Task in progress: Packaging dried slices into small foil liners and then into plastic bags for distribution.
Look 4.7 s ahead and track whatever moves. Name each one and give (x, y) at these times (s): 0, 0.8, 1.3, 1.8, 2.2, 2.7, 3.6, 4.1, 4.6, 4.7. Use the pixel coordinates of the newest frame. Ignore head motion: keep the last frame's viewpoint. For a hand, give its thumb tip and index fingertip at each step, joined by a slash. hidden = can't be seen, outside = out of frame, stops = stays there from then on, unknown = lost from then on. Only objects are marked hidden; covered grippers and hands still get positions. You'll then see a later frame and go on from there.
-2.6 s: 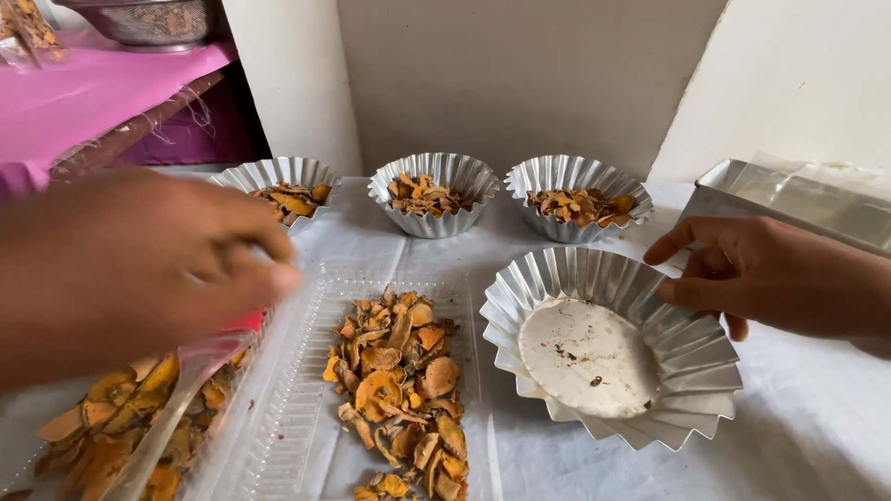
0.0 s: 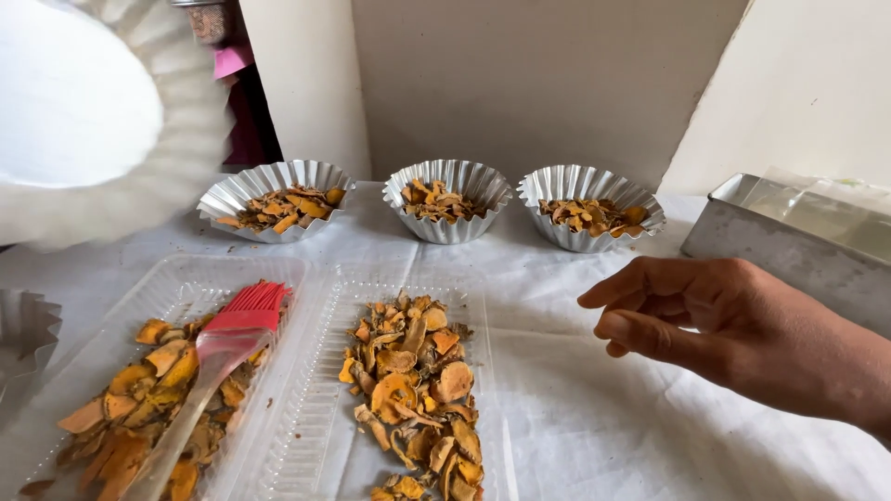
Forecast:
large fluted metal tin: hidden (724, 426) (736, 402) (733, 379) (720, 365) (718, 363) (726, 372) (711, 440) stops
clear plastic clamshell tray: (285, 383) (285, 383) (284, 391) (382, 389) (377, 409) stops
red silicone brush with clear handle: (212, 369) (212, 369) (212, 369) (212, 369) (212, 369) (321, 354) (396, 230) (346, 246) stops
right hand: (611, 328)/(584, 316) (727, 335)/(694, 327) (764, 330)/(743, 318) (767, 308)/(743, 293) (756, 291)/(740, 286) (742, 279)/(729, 276) (735, 293)/(723, 289) (659, 272)/(644, 243) (490, 381)/(488, 369) (499, 376)/(489, 367)

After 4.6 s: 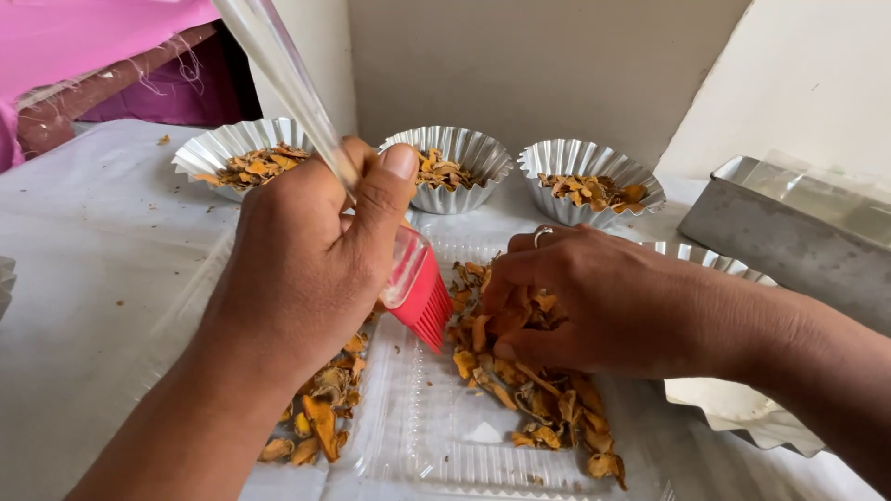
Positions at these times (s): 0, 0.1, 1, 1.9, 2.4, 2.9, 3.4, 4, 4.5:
red silicone brush with clear handle: (355, 188) (356, 188) (419, 173) (401, 179) (407, 189) (388, 180) (416, 205) (387, 183) (386, 184)
dried orange slice: (480, 334) (487, 337) (568, 264) (699, 296) (691, 357) (691, 357) (691, 357) (691, 357) hidden
dried orange slice: hidden hidden hidden hidden hidden (522, 337) (533, 294) (698, 322) hidden
left hand: (404, 155)/(378, 230) (402, 155)/(376, 231) (453, 86)/(442, 172) (467, 177)/(456, 212) (455, 166)/(440, 230) (418, 165)/(391, 229) (458, 155)/(442, 214) (427, 133)/(414, 218) (425, 147)/(392, 224)
right hand: (500, 344)/(497, 332) (510, 338)/(498, 331) (584, 264)/(559, 256) (720, 285)/(707, 277) (628, 299)/(617, 277) (536, 346)/(522, 340) (545, 295)/(543, 295) (700, 291)/(719, 303) (509, 348)/(498, 307)

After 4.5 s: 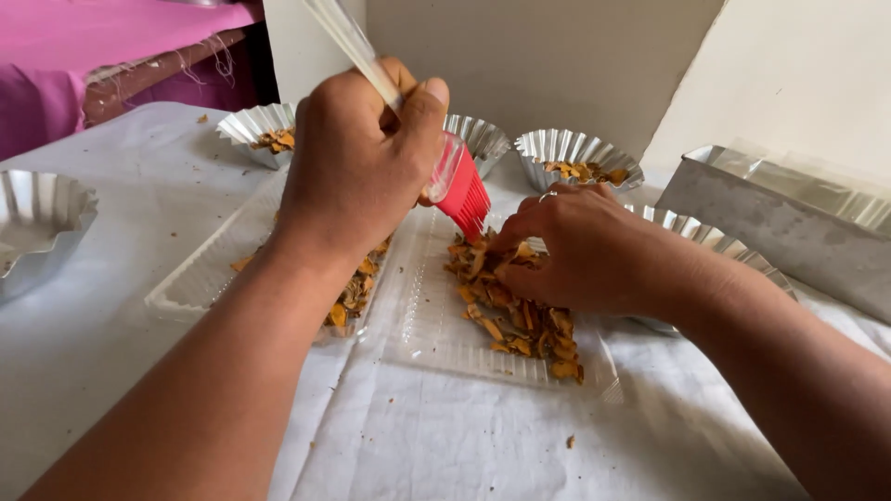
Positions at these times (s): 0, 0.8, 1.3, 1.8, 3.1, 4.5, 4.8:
red silicone brush with clear handle: (401, 111) (413, 113) (409, 109) (400, 86) (409, 92) (398, 92) (397, 81)
dried orange slice: (487, 262) (565, 143) hidden hidden hidden hidden hidden
dried orange slice: hidden hidden hidden (558, 291) (540, 215) hidden hidden
dried orange slice: hidden hidden hidden hidden hidden (483, 271) (518, 210)
left hand: (432, 85)/(404, 146) (442, 80)/(439, 134) (434, 95)/(425, 149) (417, 49)/(408, 115) (431, 49)/(422, 124) (419, 54)/(415, 116) (425, 43)/(412, 110)
right hand: (496, 279)/(490, 253) (591, 134)/(567, 144) (559, 275)/(549, 252) (537, 199)/(526, 205) (531, 203)/(533, 223) (494, 278)/(483, 266) (523, 217)/(520, 232)

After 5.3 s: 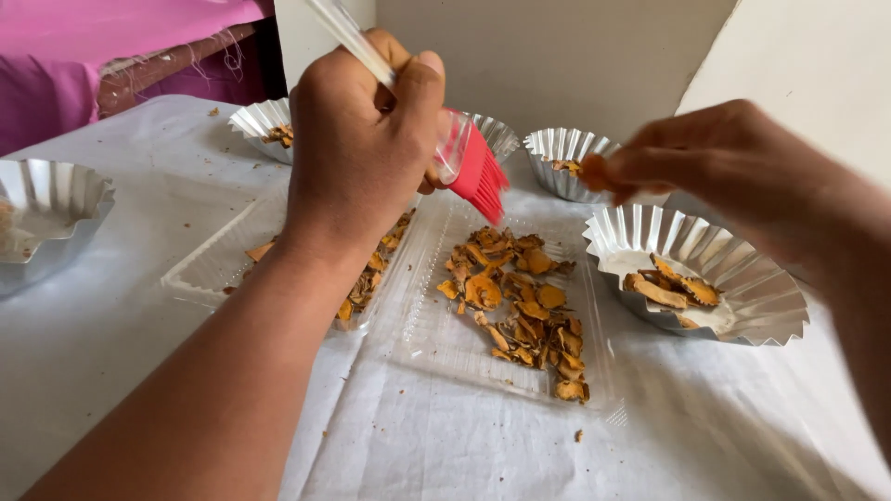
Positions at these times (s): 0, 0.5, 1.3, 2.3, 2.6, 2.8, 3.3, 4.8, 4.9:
red silicone brush with clear handle: (404, 97) (371, 77) (426, 101) (437, 118) (428, 118) (425, 117) (441, 102) (411, 102) (412, 87)
dried orange slice: (482, 291) (482, 291) (538, 197) hidden hidden hidden hidden hidden hidden
dried orange slice: hidden hidden hidden hidden hidden (536, 268) (543, 198) hidden hidden
left hand: (434, 64)/(422, 126) (390, 46)/(392, 104) (461, 59)/(454, 136) (458, 91)/(439, 149) (442, 96)/(430, 145) (435, 105)/(425, 154) (466, 63)/(460, 121) (455, 79)/(450, 139) (451, 58)/(448, 123)
right hand: (602, 177)/(588, 191) (537, 260)/(537, 239) (550, 193)/(538, 185) (549, 317)/(562, 276) (519, 328)/(541, 297) (534, 292)/(533, 276) (543, 200)/(533, 203) (510, 298)/(513, 295) (510, 283)/(514, 282)

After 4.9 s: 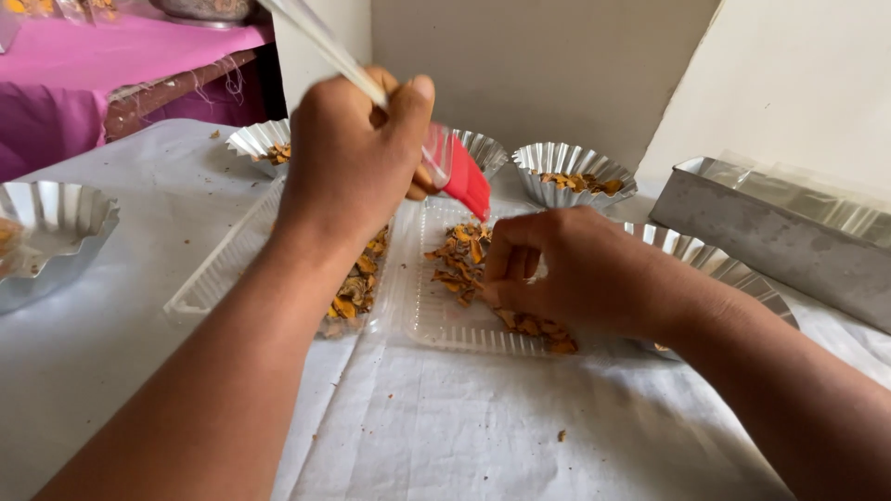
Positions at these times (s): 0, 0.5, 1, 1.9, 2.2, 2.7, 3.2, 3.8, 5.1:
red silicone brush with clear handle: (390, 111) (394, 143) (371, 134) (375, 145) (402, 148) (382, 136) (386, 140) (381, 137) (443, 175)
dried orange slice: (490, 292) (517, 219) (611, 202) hidden hidden hidden hidden hidden hidden
dried orange slice: hidden hidden hidden (511, 262) (517, 218) (632, 222) hidden hidden hidden
left hand: (425, 85)/(426, 144) (421, 107)/(412, 162) (400, 109)/(382, 169) (406, 120)/(396, 176) (437, 117)/(418, 173) (414, 110)/(396, 169) (416, 108)/(397, 172) (416, 106)/(411, 162) (501, 179)/(481, 230)
right hand: (492, 295)/(497, 293) (518, 218)/(510, 209) (608, 206)/(598, 195) (518, 261)/(517, 260) (529, 223)/(521, 220) (622, 217)/(616, 230) (533, 342)/(519, 287) (514, 257)/(511, 262) (597, 239)/(594, 253)

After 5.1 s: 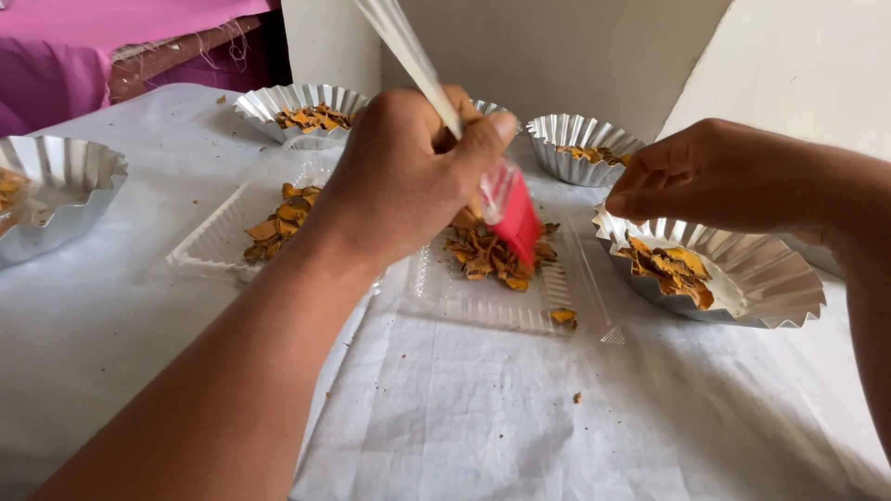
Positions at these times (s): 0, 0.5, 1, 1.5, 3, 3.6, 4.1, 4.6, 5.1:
red silicone brush with clear handle: (459, 132) (494, 172) (395, 105) (400, 85) (386, 94) (399, 90) (397, 93) (391, 98) (386, 103)
dried orange slice: hidden hidden (518, 242) (533, 140) hidden hidden hidden hidden hidden
bunch of dried orange slices: hidden hidden hidden hidden (494, 243) (509, 209) (532, 167) (656, 167) hidden
left hand: (520, 137)/(498, 191) (536, 172)/(514, 217) (424, 84)/(425, 147) (438, 52)/(437, 119) (402, 73)/(404, 139) (427, 62)/(424, 125) (424, 53)/(424, 118) (408, 76)/(412, 133) (394, 84)/(382, 144)
right hand: (613, 208)/(609, 224) (582, 196)/(568, 200) (529, 249)/(516, 246) (545, 160)/(527, 163) (467, 277)/(481, 250) (528, 221)/(508, 202) (541, 176)/(536, 149) (661, 167)/(644, 146) (544, 208)/(508, 177)

